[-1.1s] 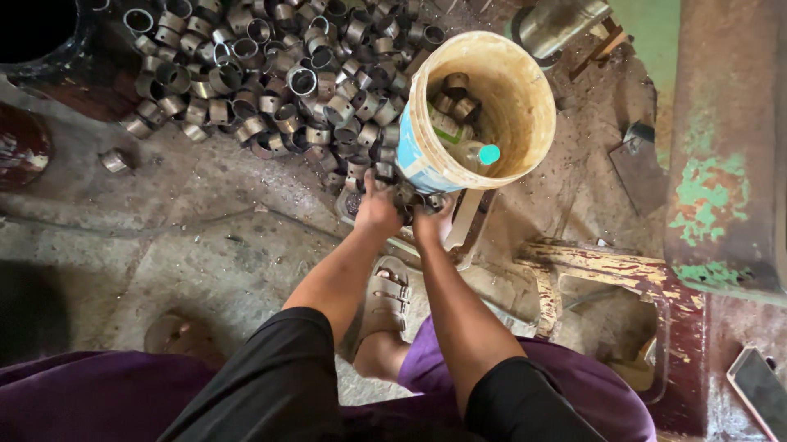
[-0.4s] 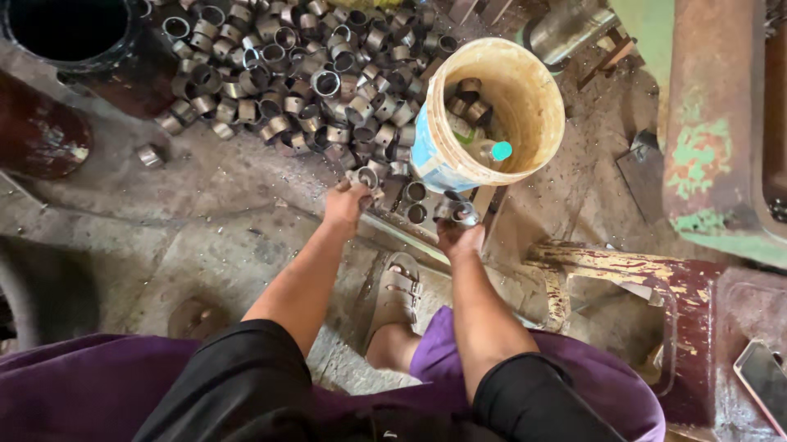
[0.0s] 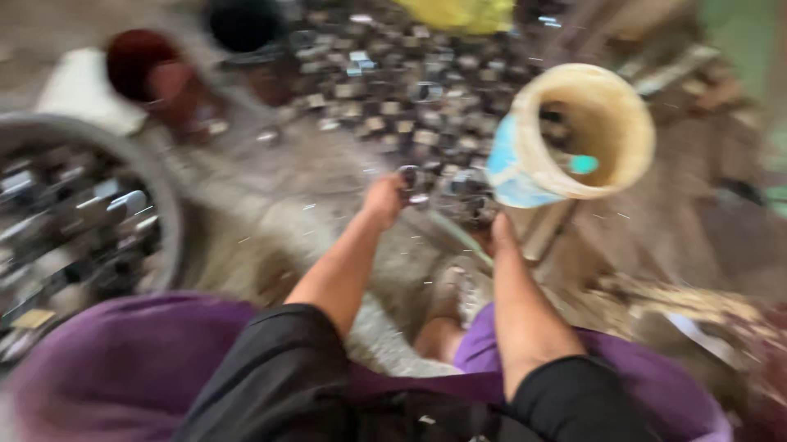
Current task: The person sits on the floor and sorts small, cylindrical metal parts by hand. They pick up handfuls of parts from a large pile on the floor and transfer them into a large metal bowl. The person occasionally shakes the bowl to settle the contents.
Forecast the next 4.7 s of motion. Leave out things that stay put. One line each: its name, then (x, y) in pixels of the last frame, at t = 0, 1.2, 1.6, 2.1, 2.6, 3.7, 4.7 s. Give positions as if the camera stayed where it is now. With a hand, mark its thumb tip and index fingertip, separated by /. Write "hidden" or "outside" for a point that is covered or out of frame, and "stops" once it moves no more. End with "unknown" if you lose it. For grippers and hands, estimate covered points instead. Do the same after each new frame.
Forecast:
handful of metal rings: hidden hidden hidden (455, 176) (398, 184) (346, 171) hidden
handful of metal rings: hidden hidden (495, 206) (480, 209) (466, 189) (439, 147) hidden
left hand: (404, 180)/(410, 182) (230, 155)/(222, 136) (411, 190)/(416, 160) (450, 193)/(456, 166) (394, 190)/(393, 169) (342, 184)/(341, 156) outside
right hand: (488, 202)/(476, 198) (415, 188)/(425, 181) (474, 221)/(506, 194) (475, 214)/(481, 207) (453, 209)/(458, 196) (457, 156)/(428, 148) (71, 196)/(86, 152)

